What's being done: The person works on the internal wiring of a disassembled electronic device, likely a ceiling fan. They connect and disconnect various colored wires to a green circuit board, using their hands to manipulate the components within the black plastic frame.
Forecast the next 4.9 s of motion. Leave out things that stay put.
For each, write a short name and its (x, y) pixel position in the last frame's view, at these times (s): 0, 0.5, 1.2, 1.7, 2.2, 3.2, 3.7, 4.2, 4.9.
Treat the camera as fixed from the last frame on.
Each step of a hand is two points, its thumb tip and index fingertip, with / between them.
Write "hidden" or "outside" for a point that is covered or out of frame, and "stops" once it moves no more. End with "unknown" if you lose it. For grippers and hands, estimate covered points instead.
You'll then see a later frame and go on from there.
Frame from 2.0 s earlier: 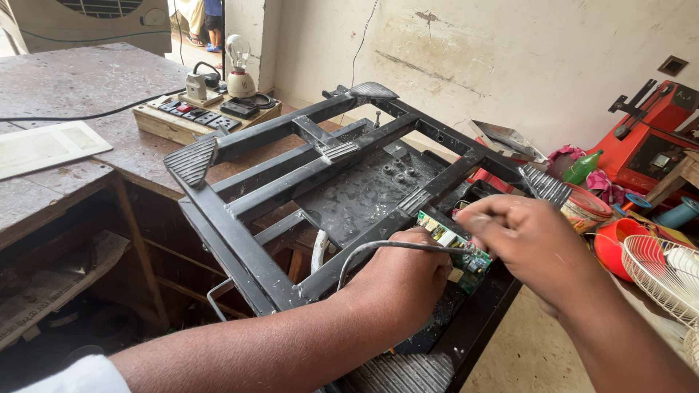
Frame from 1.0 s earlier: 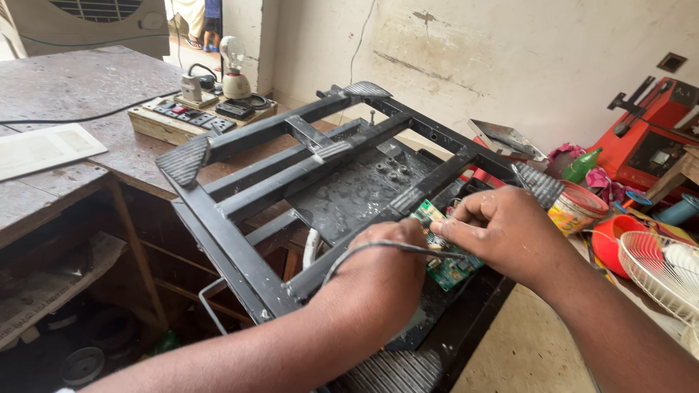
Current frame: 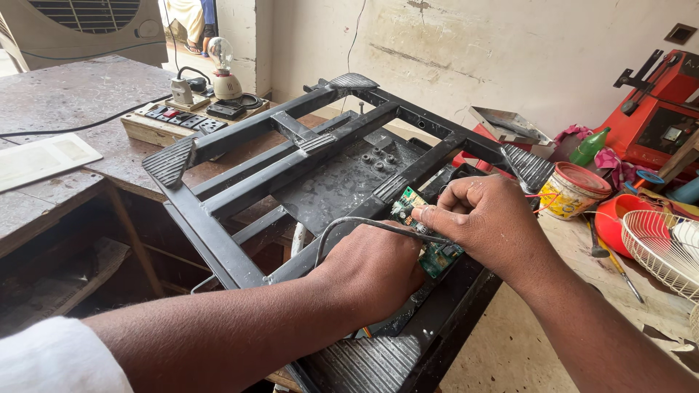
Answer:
left hand: (418, 277)/(411, 258) (414, 274)/(407, 263) (391, 273)/(394, 266) (404, 271)/(393, 269) (409, 274)/(399, 267) (402, 269)/(399, 266) (409, 266)/(409, 260) stops
right hand: (420, 217)/(444, 222) (420, 217)/(443, 228) (420, 214)/(443, 225) (419, 215)/(443, 226) (417, 217)/(441, 228) (425, 206)/(436, 216) (429, 209)/(432, 210) (435, 204)/(442, 214) (454, 242)/(451, 229)

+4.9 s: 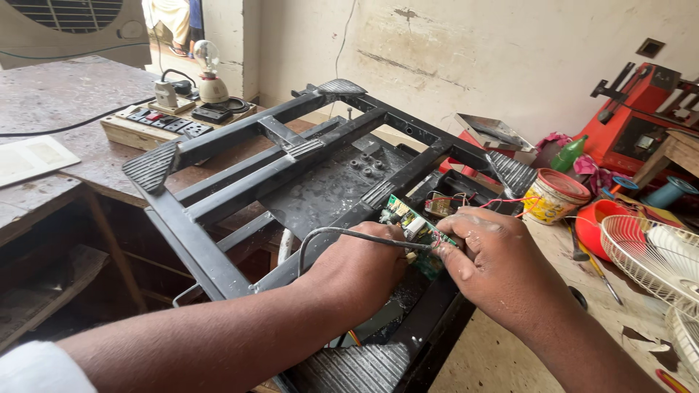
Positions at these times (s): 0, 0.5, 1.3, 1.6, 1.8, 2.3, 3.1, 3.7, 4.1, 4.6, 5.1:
white connector with colored wires: (411, 258) (413, 258) (407, 260) (409, 260) (410, 258) (411, 261) (425, 284) (419, 278) (409, 262) stops
left hand: (399, 267)/(397, 264) (404, 278)/(395, 280) (390, 270)/(391, 274) (393, 268)/(396, 272) (399, 277)/(391, 278) (403, 268)/(395, 266) (421, 281)/(418, 289) (416, 288)/(400, 282) (392, 272)/(383, 275) (399, 273)/(386, 271) (406, 271)/(390, 273)

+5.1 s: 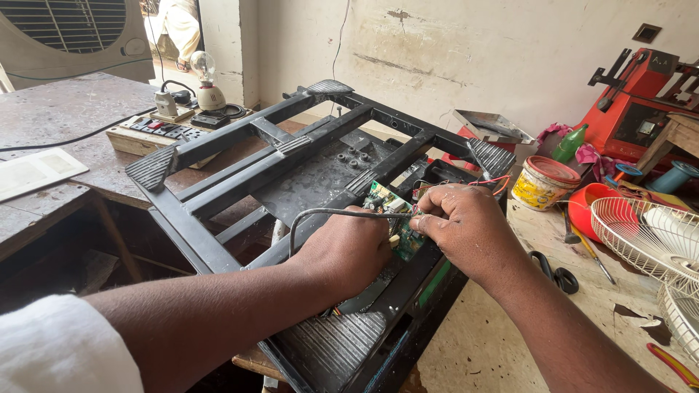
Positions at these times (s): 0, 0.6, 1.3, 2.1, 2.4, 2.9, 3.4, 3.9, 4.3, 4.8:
green circuit board: (395, 217) (394, 217) (395, 217) (396, 216) (395, 217) (396, 216) (396, 216) (395, 217) (402, 227) (403, 231)
dark gray cable: (323, 211) (322, 212) (324, 212) (322, 213) (321, 211) (322, 212) (321, 211) (318, 215) (319, 206) (319, 183)
left hand: (387, 249)/(374, 252) (384, 256)/(368, 255) (390, 259)/(373, 252) (388, 250)/(376, 251) (388, 249)/(377, 249) (385, 252)/(375, 253) (390, 250)/(371, 254) (380, 258)/(362, 258) (342, 219)/(389, 159) (385, 263)/(411, 193)

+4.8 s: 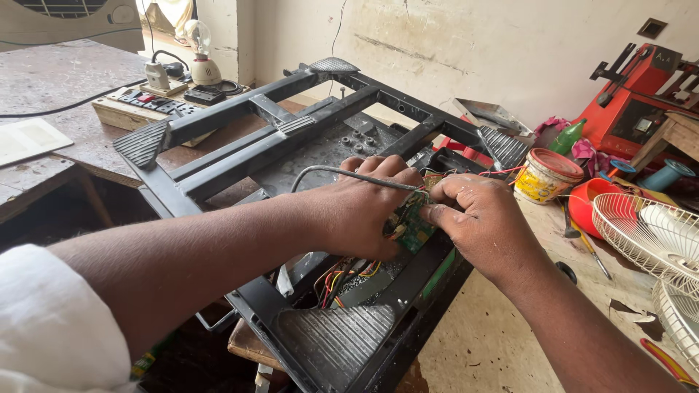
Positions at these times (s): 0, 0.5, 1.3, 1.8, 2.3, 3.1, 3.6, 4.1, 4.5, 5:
green circuit board: (412, 222) (412, 223) (414, 222) (417, 225) (413, 221) (419, 211) (416, 203) (401, 197) (405, 195) (400, 194)
white connector with colored wires: (396, 233) (398, 229) (398, 228) hidden hidden hidden hidden (386, 222) stops
dark gray cable: (328, 168) (331, 170) (331, 166) (331, 168) (316, 181) (322, 176) (300, 201) stops
left hand: (392, 255)/(422, 182) (384, 241)/(416, 190) (389, 243)/(419, 183) (389, 232)/(414, 175) (372, 228)/(410, 156) (386, 220)/(412, 172) (375, 226)/(391, 149) (363, 165)/(395, 95) (377, 200)/(393, 169) (379, 197)/(391, 168)
right hand: (427, 212)/(431, 205) (428, 211)/(431, 204) (428, 209)/(432, 205) (430, 209)/(432, 207) (423, 213)/(437, 209) (412, 240)/(434, 190) (400, 234)/(422, 189) (399, 233)/(420, 187) (397, 236)/(418, 181) (394, 236)/(418, 179)

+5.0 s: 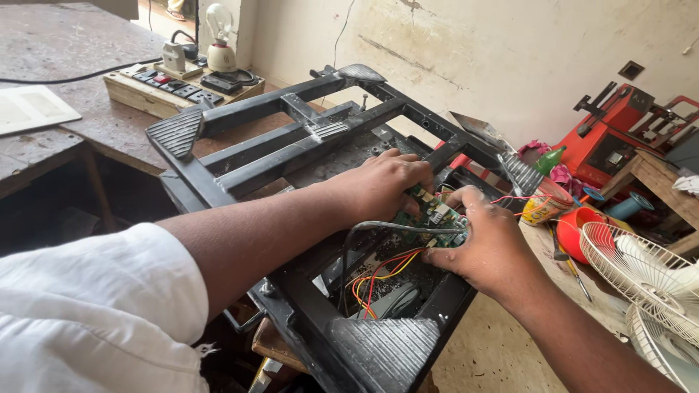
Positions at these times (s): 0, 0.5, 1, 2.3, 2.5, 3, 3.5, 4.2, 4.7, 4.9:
green circuit board: (434, 216) (433, 216) (438, 215) (435, 213) (436, 213) (435, 214) (438, 219) (440, 228) (438, 233) (437, 234)
dark gray cable: (367, 224) (367, 224) (367, 224) (367, 224) (367, 224) (367, 224) (367, 226) (373, 232) (373, 242) (371, 241)
left hand: (413, 217)/(427, 191) (415, 220)/(428, 190) (422, 214)/(435, 188) (420, 211)/(429, 184) (419, 210)/(428, 184) (416, 211)/(427, 185) (425, 220)/(442, 184) (415, 248)/(446, 193) (402, 249)/(443, 194) (415, 252)/(446, 201)
right hand: (425, 256)/(451, 204) (425, 253)/(455, 209) (432, 252)/(454, 211) (423, 252)/(450, 206) (428, 247)/(457, 212) (428, 246)/(456, 211) (452, 229)/(463, 221) (452, 228)/(460, 228) (451, 229)/(458, 224) (454, 233)/(456, 225)

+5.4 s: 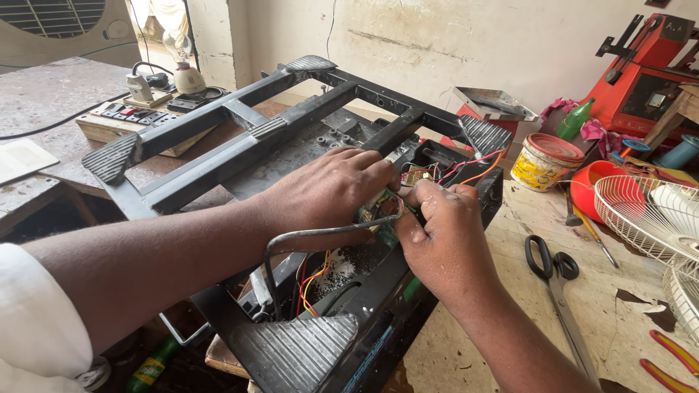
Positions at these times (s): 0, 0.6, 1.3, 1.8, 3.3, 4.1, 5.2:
green circuit board: (383, 215) (386, 216) (382, 214) (368, 233) (348, 243) (343, 235) (339, 231)
dark gray cable: (295, 234) (299, 235) (303, 231) (287, 253) hidden hidden hidden
red and orange wires: (481, 166) (481, 166) (481, 166) (481, 166) (481, 166) (481, 166) (394, 175)
left hand: (370, 236)/(391, 181) (375, 222)/(390, 183) (368, 240)/(393, 182) (355, 243)/(375, 211) (308, 261)/(310, 264) (303, 263)/(293, 266) (306, 272)/(301, 263)
right hand: (404, 212)/(405, 203) (410, 214)/(407, 205) (399, 203)/(411, 203) (381, 237)/(397, 208) (418, 171)/(418, 136) (490, 152)/(470, 144) (408, 194)/(398, 174)

